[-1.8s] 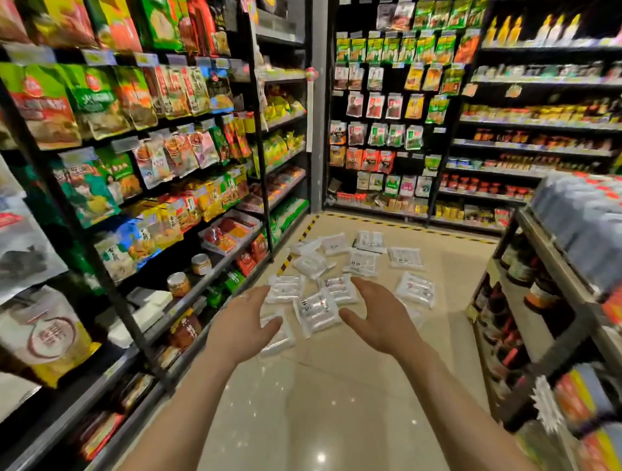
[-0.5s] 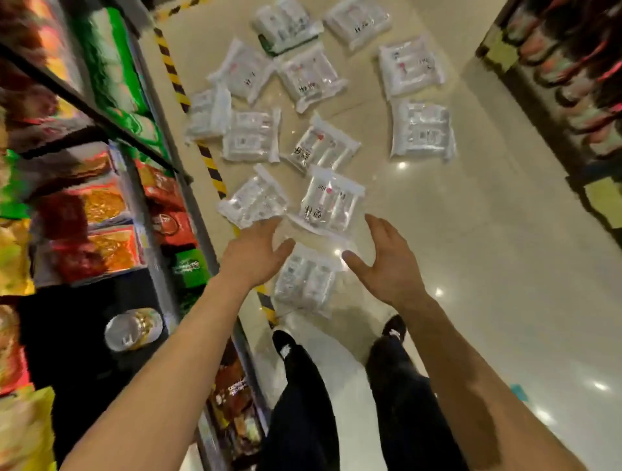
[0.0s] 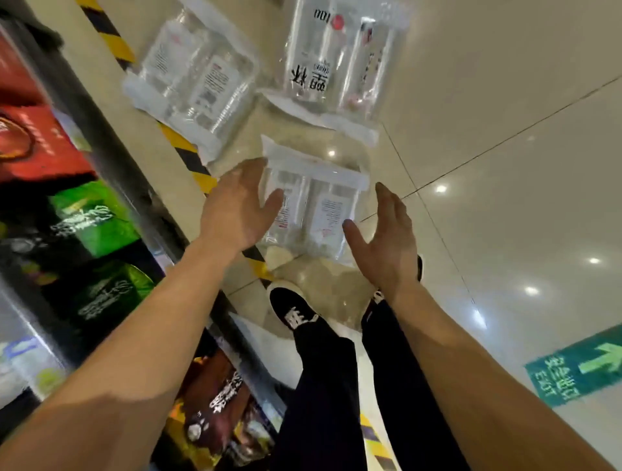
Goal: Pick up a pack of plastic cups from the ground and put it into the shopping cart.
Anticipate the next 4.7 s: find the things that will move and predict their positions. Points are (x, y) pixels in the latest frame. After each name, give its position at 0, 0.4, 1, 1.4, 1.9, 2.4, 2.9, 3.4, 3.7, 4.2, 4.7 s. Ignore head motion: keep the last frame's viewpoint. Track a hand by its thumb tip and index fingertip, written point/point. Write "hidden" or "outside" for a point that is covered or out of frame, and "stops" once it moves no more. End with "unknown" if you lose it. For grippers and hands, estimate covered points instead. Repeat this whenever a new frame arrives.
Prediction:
clear pack of plastic cups: (311, 206) (311, 203) (317, 112) hidden hidden hidden hidden hidden hidden hidden hidden
left hand: (278, 188)/(260, 154) (276, 198)/(255, 178) (259, 110)/(218, 67) unknown
right hand: (348, 219)/(382, 183) (336, 219)/(366, 198) (367, 136)/(426, 87) unknown

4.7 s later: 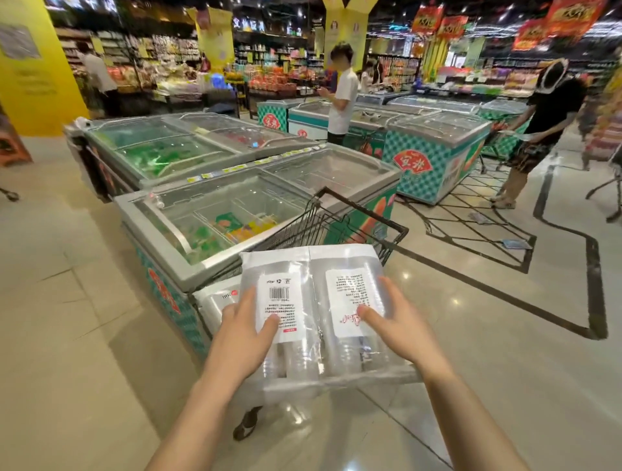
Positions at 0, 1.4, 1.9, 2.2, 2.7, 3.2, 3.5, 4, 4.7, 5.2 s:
clear pack of plastic cups: (317, 319) (309, 230) (301, 262) (301, 265) (301, 226) (301, 226) hidden hidden hidden hidden
left hand: (274, 310)/(262, 278) (279, 264)/(267, 261) (274, 281)/(262, 278) (274, 282)/(262, 279) (256, 242)/(241, 235) (171, 243)/(132, 239) (15, 419)/outside unknown
right hand: (363, 303)/(379, 270) (318, 236)/(320, 221) (309, 273)/(306, 257) (307, 273)/(306, 258) (271, 228)/(271, 220) (195, 217)/(177, 199) (50, 349)/outside unknown

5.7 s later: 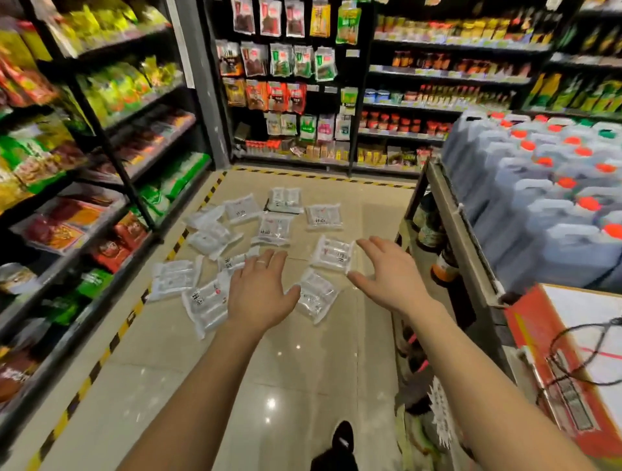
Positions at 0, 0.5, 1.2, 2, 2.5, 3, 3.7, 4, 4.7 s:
clear pack of plastic cups: (315, 294) (315, 294) (315, 294) (310, 292) (297, 236) (277, 140) (174, 109) (47, 173) hidden
left hand: (298, 283)/(282, 249) (299, 229)/(283, 220) (296, 258)/(284, 257) (304, 293)/(288, 293) (287, 234)/(272, 231) (260, 138)/(241, 134) (145, 105)/(95, 106) outside unknown
right hand: (349, 271)/(359, 236) (328, 210)/(332, 200) (311, 247)/(311, 239) (317, 281)/(319, 270) (308, 228)/(312, 220) (290, 124)/(292, 124) (181, 88)/(169, 76) (50, 126)/(18, 104) unknown

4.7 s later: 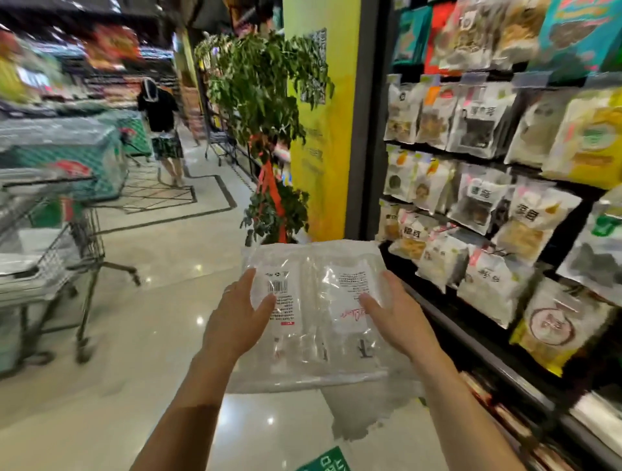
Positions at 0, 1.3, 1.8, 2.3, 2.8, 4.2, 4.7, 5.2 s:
clear pack of plastic cups: (315, 315) (138, 200) (111, 181) (73, 180) (32, 190) (34, 246) (24, 224) (16, 182)
left hand: (273, 291)/(251, 263) (107, 195)/(85, 189) (86, 179)/(69, 173) (51, 183)/(30, 180) (10, 191)/outside (18, 248)/(2, 255) outside outside
right hand: (362, 289)/(383, 264) (157, 180)/(161, 171) (126, 169)/(129, 162) (85, 167)/(85, 162) (46, 178)/(50, 174) (32, 237)/(23, 231) (3, 216)/(1, 216) outside

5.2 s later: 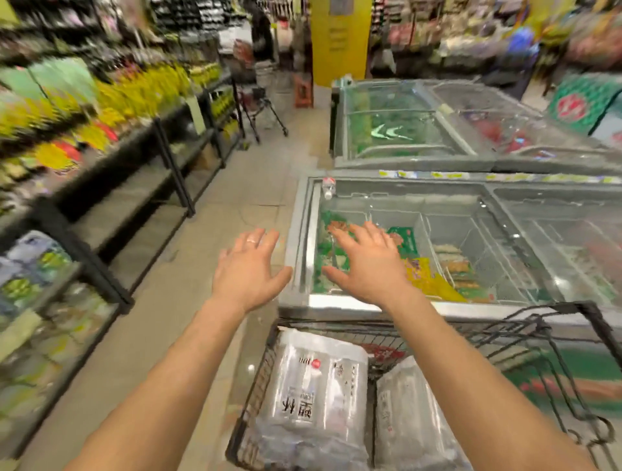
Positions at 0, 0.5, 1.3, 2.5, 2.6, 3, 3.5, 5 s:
left hand: (291, 267)/(276, 232) outside unknown
right hand: (322, 264)/(334, 224) outside unknown

